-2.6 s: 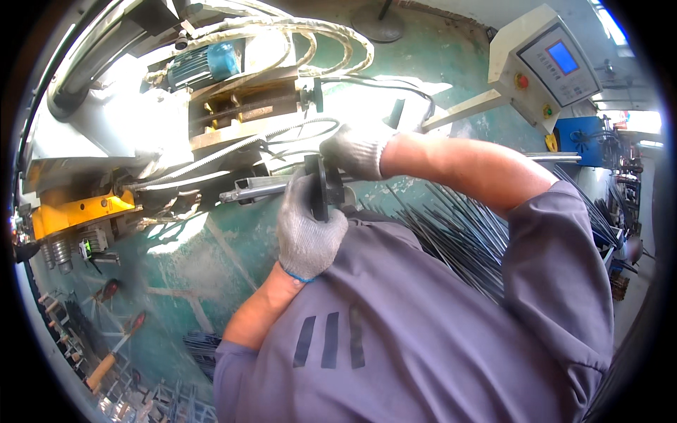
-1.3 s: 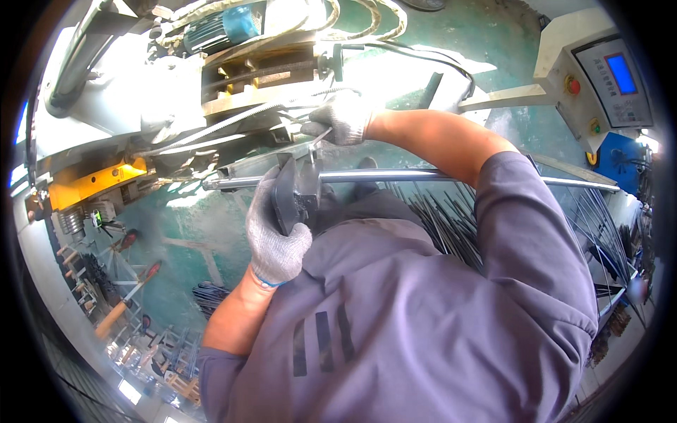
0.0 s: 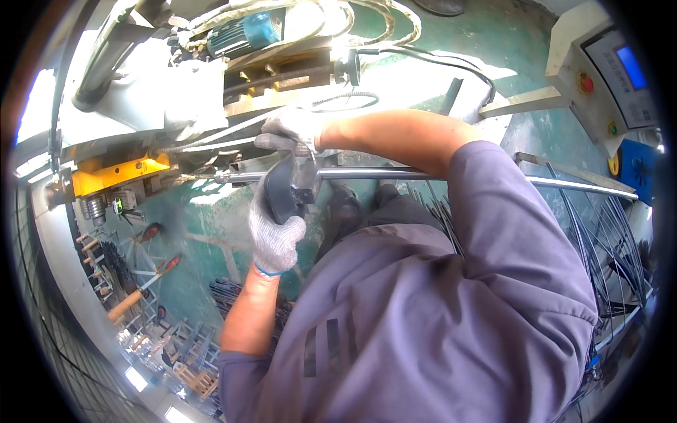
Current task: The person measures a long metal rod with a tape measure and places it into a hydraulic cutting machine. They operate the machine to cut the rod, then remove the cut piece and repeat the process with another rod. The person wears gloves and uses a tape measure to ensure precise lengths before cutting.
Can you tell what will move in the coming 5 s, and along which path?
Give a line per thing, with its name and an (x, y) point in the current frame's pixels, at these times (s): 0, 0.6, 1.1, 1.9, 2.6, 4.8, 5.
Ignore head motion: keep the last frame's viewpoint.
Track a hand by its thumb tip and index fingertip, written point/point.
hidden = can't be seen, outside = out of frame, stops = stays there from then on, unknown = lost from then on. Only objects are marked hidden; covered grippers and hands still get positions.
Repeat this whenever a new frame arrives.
green and black tape measure: (122, 204) (122, 204) (122, 204) (122, 204) (122, 202) (116, 211) (114, 216)
black metal stop plate with clamp block: (287, 188) (332, 184) (339, 183) (337, 206) stops
metal hex key: (306, 148) (339, 139) (371, 134) hidden hidden hidden hidden
left hand: (296, 219)/(290, 169) (335, 218)/(331, 163) (344, 206)/(342, 170) (189, 212)/(177, 201) (130, 199)/(120, 189) (127, 198)/(122, 195) (128, 200)/(124, 200)
right hand: (259, 144)/(273, 144) (299, 138)/(313, 134) (377, 136)/(392, 133) (475, 145)/(487, 129) (207, 221)/(208, 212) (239, 175)/(242, 176) (236, 176)/(239, 174)

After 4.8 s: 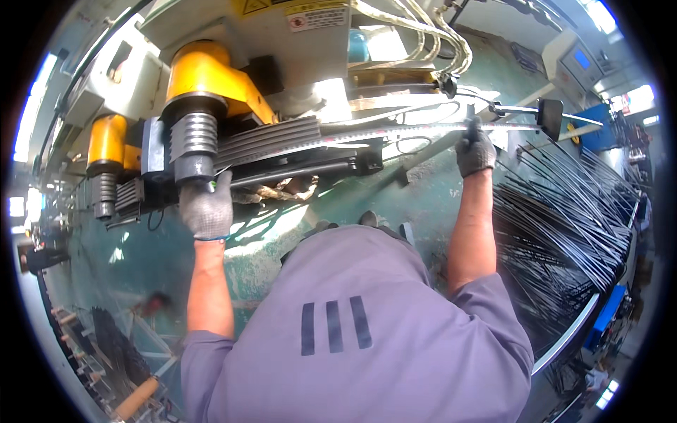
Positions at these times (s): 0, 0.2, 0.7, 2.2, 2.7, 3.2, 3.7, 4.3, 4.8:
green and black tape measure: (210, 186) (211, 189) (213, 188) (253, 169) (245, 137) (240, 131) (245, 148) stops
black metal stop plate with clamp block: (550, 118) (550, 118) (550, 118) (550, 118) (550, 118) (550, 118) (550, 118) (545, 108) (538, 108)
metal hex key: hidden hidden hidden hidden hidden hidden (534, 93) (506, 108) (501, 116)
left hand: (225, 176)/(204, 175) (230, 176)/(211, 182) (227, 180)/(214, 179) (274, 163)/(262, 155) (264, 134)/(249, 124) (249, 116)/(227, 103) (515, 121)/(497, 103) (551, 121)/(537, 98) (541, 119)/(527, 98)
right hand: (473, 118)/(467, 124) (475, 116)/(467, 120) (477, 115)/(468, 119) (350, 119)/(348, 135) (404, 171)/(394, 182) (493, 159)/(483, 164) (537, 89)/(536, 89) (509, 103)/(506, 106) (500, 118)/(499, 116)

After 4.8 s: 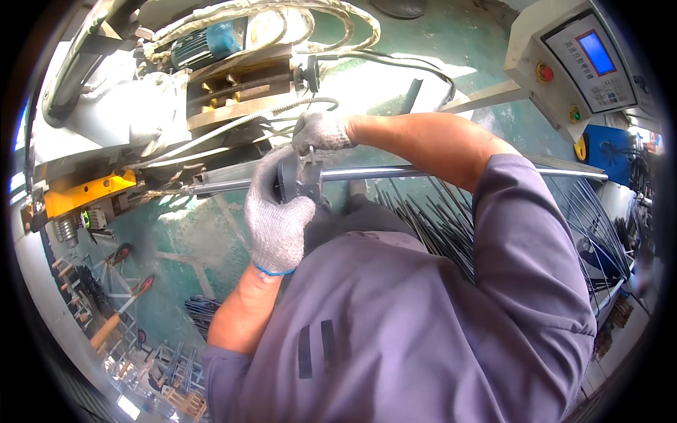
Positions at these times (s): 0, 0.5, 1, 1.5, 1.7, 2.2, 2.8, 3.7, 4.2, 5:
green and black tape measure: (93, 219) (93, 219) (93, 219) (93, 219) (93, 219) (90, 206) (103, 236) (96, 256) (81, 247) (90, 228)
black metal stop plate with clamp block: (296, 181) (314, 179) (316, 180) (315, 205) stops
metal hex key: (311, 152) (325, 147) (343, 138) hidden hidden hidden hidden hidden hidden hidden
left hand: (303, 203)/(293, 151) (318, 200)/(308, 151) (331, 188)/(312, 148) (155, 219)/(141, 210) (112, 222)/(101, 219) (97, 208)/(88, 203) (106, 248)/(101, 231) (106, 251)/(107, 249) (91, 239)/(91, 235) (92, 226)/(89, 224)
right hand: (303, 157)/(305, 153) (315, 139)/(320, 142) (362, 147)/(372, 145) (460, 131)/(468, 114) (409, 219)/(423, 188) (128, 216)/(129, 209) (100, 231)/(109, 222) (179, 249)/(186, 239) (174, 213)/(175, 207) (229, 191)/(231, 186)

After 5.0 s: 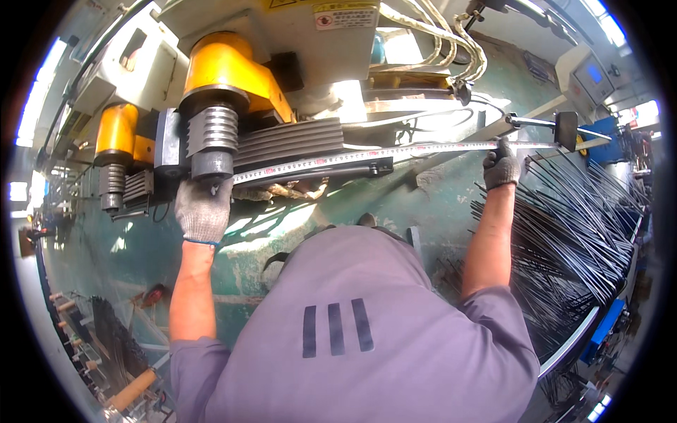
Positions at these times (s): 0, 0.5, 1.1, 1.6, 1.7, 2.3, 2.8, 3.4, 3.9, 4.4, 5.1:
green and black tape measure: (215, 187) (217, 188) (219, 188) (218, 190) (218, 190) (219, 189) (227, 210) (294, 136) (263, 134) (267, 146) (267, 146)
metal hex key: hidden hidden hidden hidden hidden hidden (520, 148) hidden hidden hidden (536, 104)
left hand: (229, 181)/(216, 180) (230, 183)/(221, 182) (231, 182)/(215, 177) (230, 175)/(218, 171) (228, 175)/(216, 166) (230, 174)/(217, 167) (242, 203)/(234, 195) (316, 130)/(304, 118) (288, 131)/(273, 109) (532, 144)/(520, 128) (565, 142)/(548, 123)
right hand: (504, 137)/(496, 137) (507, 139)/(500, 139) (504, 139)/(498, 140) (511, 141)/(500, 138) (510, 140)/(499, 137) (510, 139)/(498, 136) (545, 146)/(534, 143) (394, 148)/(382, 156) (464, 202)/(454, 206) (569, 166)/(564, 165) (542, 116)/(539, 117)

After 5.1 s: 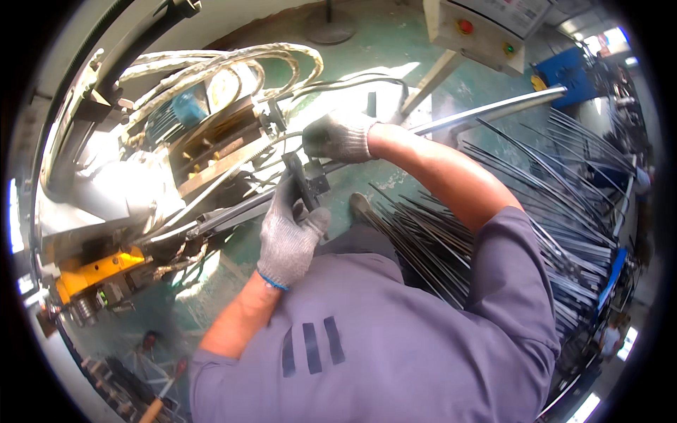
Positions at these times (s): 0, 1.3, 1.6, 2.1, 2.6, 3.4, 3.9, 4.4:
metal hex key: (293, 134) (288, 165) (286, 164) (287, 164) (304, 161) (342, 140) hidden hidden
left hand: (331, 209)/(304, 173) (315, 213)/(300, 177) (318, 212)/(298, 175) (317, 213)/(298, 177) (315, 204)/(301, 176) (295, 237)/(273, 218) (144, 310)/(131, 309) (115, 294)/(100, 287)
right hand: (311, 150)/(313, 149) (298, 172)/(305, 164) (297, 174)/(305, 166) (297, 171)/(308, 166) (313, 152)/(317, 153) (370, 133)/(369, 118) (271, 249)/(261, 247) (220, 278)/(217, 273)

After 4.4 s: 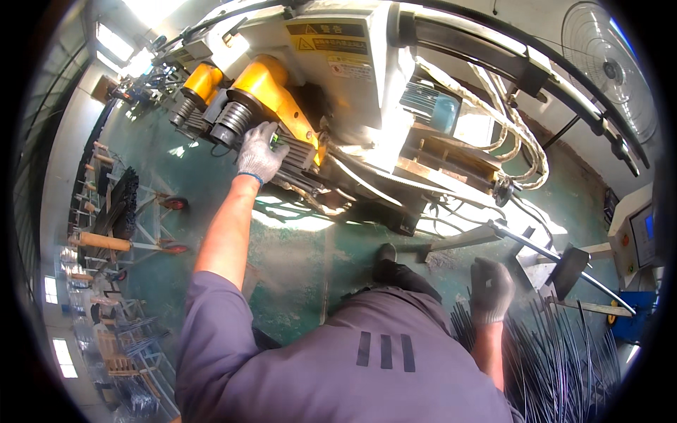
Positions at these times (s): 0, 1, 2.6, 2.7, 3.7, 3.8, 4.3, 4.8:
green and black tape measure: (273, 139) (280, 186) (242, 167) (241, 167) (234, 146) (235, 148) (241, 151) (243, 151)
left hand: (284, 148)/(274, 124) (285, 203)/(293, 191) (251, 182)/(261, 165) (252, 181)/(260, 165) (248, 146)/(240, 139) stops
right hand: (476, 267)/(479, 261) (300, 193)/(307, 197) (377, 217)/(371, 215) (379, 217)/(372, 215) (489, 236)/(480, 236) (492, 235)/(482, 235) stops

